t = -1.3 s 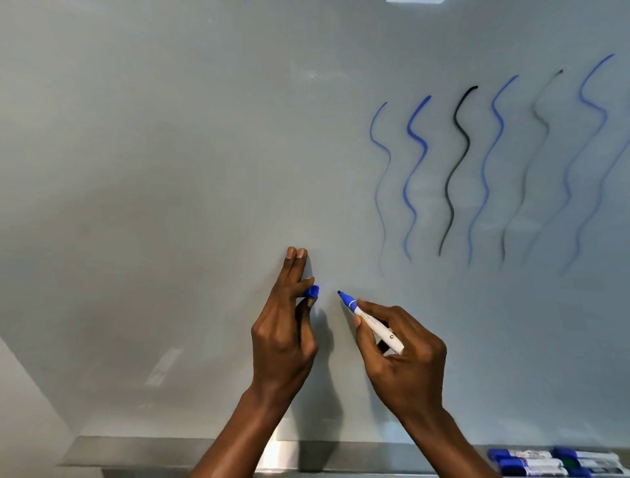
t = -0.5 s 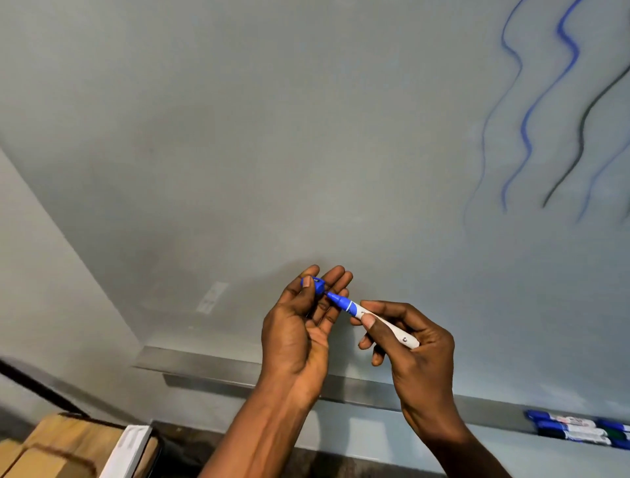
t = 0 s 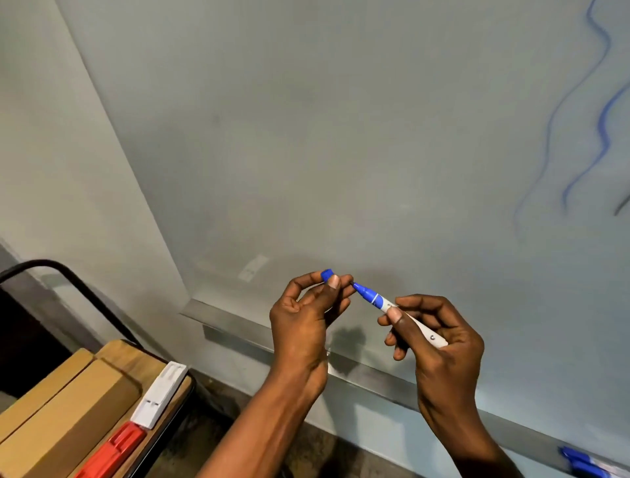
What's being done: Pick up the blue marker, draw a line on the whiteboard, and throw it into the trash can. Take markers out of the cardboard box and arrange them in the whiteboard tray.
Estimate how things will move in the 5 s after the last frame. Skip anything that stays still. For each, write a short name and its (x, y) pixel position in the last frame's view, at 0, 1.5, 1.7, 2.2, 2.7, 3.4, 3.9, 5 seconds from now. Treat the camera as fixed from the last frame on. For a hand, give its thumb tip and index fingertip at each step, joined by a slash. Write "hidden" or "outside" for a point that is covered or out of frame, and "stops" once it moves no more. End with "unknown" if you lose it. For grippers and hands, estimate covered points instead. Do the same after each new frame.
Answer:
blue marker: (399, 315) (322, 391) (305, 398) (273, 416) outside outside outside outside
blue marker cap: (329, 277) (304, 439) (283, 445) (213, 463) outside outside outside outside
left hand: (335, 284)/(332, 277) (296, 440)/(306, 424) (274, 448)/(283, 432) (203, 469)/(214, 456) outside outside outside outside
right hand: (398, 314)/(400, 306) (326, 440)/(332, 434) (301, 445)/(308, 443) (224, 464)/(232, 468) outside outside outside outside

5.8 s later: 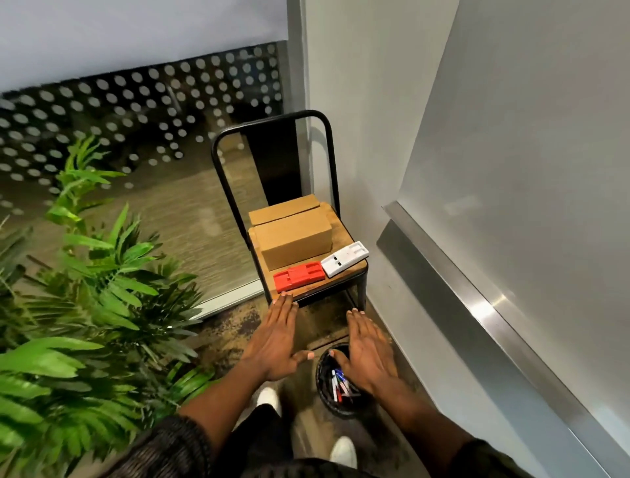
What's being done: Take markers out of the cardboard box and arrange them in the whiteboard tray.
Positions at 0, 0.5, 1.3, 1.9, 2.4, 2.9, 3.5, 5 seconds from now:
left hand: (318, 344)/(295, 295) (275, 241)/(270, 219) (255, 230)/(271, 214) (270, 233)/(272, 214) (264, 208)/(273, 201) (265, 206)/(271, 184) (286, 227)/(282, 205) (258, 248)/(267, 206)
right hand: (330, 343)/(350, 305) (290, 255)/(312, 232) (266, 222)/(287, 216) (278, 251)/(298, 243) (284, 254)/(297, 240) (284, 259)/(297, 243) (282, 251)/(295, 240) (311, 224)/(330, 224)

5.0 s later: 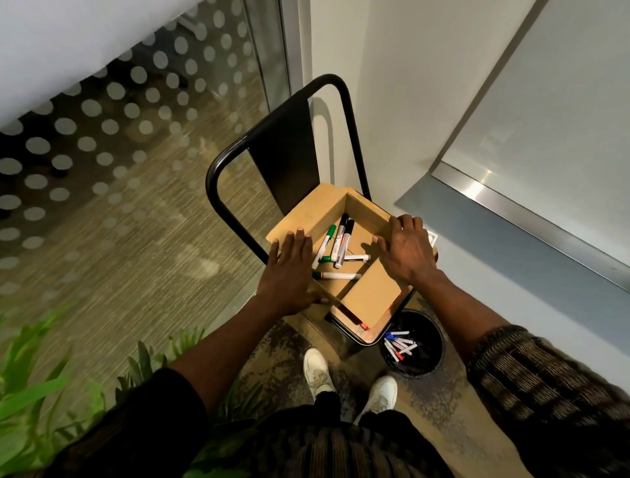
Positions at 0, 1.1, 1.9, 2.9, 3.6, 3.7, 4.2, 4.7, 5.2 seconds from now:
green-capped marker: (324, 245) (324, 236) (336, 240) hidden (387, 248) (395, 257) (422, 305) (420, 319) (509, 342)
bunch of black-capped markers: (342, 240) (339, 233) (345, 236) (335, 236) (396, 241) (405, 253) (428, 302) (426, 312) (511, 340)
pair of green-capped markers: (341, 268) (341, 268) (341, 268) (341, 268) (341, 268) (363, 257) (372, 252) (368, 245) (376, 215)
left hand: (329, 297)/(307, 235) (321, 299)/(303, 231) (322, 296)/(305, 231) (324, 295)/(305, 229) (350, 267)/(348, 241) (353, 269)/(353, 245) (356, 257)/(358, 246) (356, 252)/(354, 245) (359, 237)/(353, 231)
right hand: (377, 237)/(393, 225) (321, 244)/(346, 229) (331, 236)/(347, 233) (324, 228)/(331, 234) (380, 233)/(376, 243) (386, 242)/(383, 253) (409, 283)/(405, 301) (409, 291)/(405, 301) (504, 311)/(495, 326)

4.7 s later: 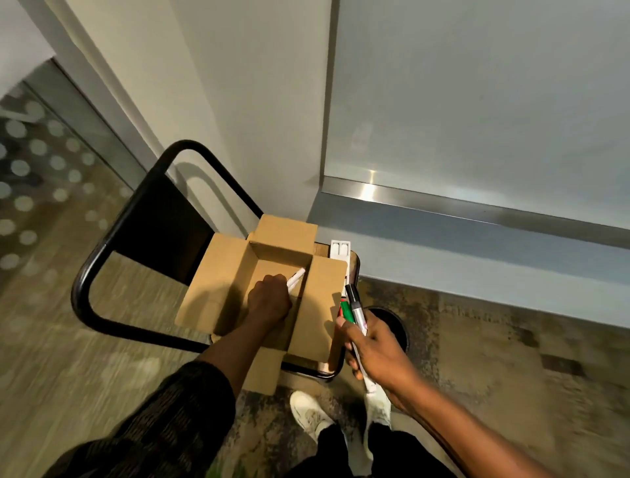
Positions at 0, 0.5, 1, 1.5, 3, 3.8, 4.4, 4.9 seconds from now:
green-capped marker: (356, 343) (421, 328) (549, 347) outside outside outside outside outside
bunch of black-capped markers: (362, 327) (438, 317) (579, 345) outside outside outside outside outside
pair of green-capped markers: (290, 283) (276, 257) (442, 254) outside outside outside outside outside
left hand: (285, 290)/(280, 285) (278, 280)/(270, 277) (441, 269)/(436, 267) outside outside outside outside outside
right hand: (339, 317)/(341, 326) (420, 296)/(420, 312) (573, 317)/(537, 325) outside outside outside outside outside

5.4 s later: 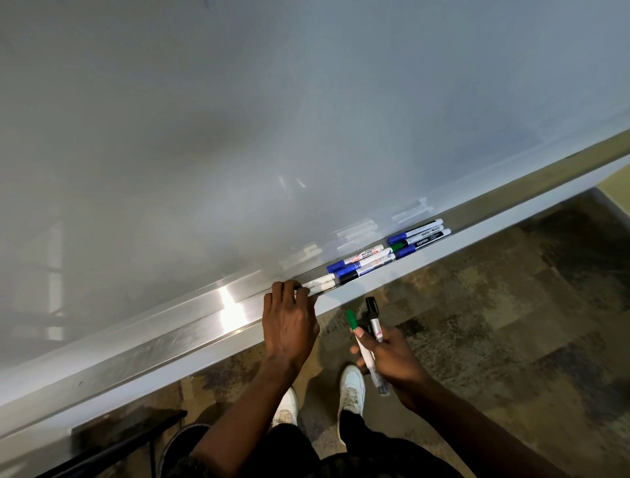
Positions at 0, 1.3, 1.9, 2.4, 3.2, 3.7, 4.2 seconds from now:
green-capped marker: (363, 346) (294, 276) (299, 282) stops
bunch of black-capped markers: (378, 337) (384, 333) (375, 334) (322, 342) (246, 316) stops
left hand: (307, 302)/(302, 293) (282, 279)/(285, 288) (282, 286)/(288, 298) (301, 325)/(300, 334) (225, 331)/(212, 328) (235, 340)/(214, 331) (243, 359)/(210, 328)
right hand: (357, 330)/(352, 338) (364, 333)/(365, 335) (355, 332)/(355, 337) (309, 345)/(300, 344) (255, 326)/(235, 306) (262, 321)/(237, 311) (270, 331)/(240, 317)

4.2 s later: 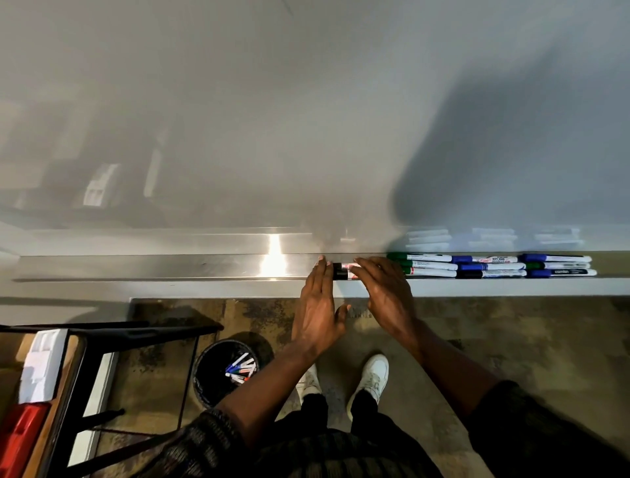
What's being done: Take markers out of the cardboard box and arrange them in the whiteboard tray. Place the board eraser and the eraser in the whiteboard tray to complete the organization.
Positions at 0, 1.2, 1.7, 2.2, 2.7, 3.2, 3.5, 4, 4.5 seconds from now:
left hand: (346, 305)/(326, 265) (369, 321)/(344, 271) (371, 321)/(344, 271) (375, 322)/(347, 271) (379, 323)/(351, 272) (377, 322)/(352, 271) (349, 327)/(322, 276) (273, 350)/(229, 312) (201, 434)/(131, 431)
right hand: (380, 291)/(357, 267) (399, 290)/(413, 260) (392, 288)/(411, 260) (393, 293)/(407, 266) (395, 302)/(408, 271) (390, 308)/(403, 276) (364, 316)/(379, 281) (285, 340)/(294, 298) (219, 402)/(212, 354)

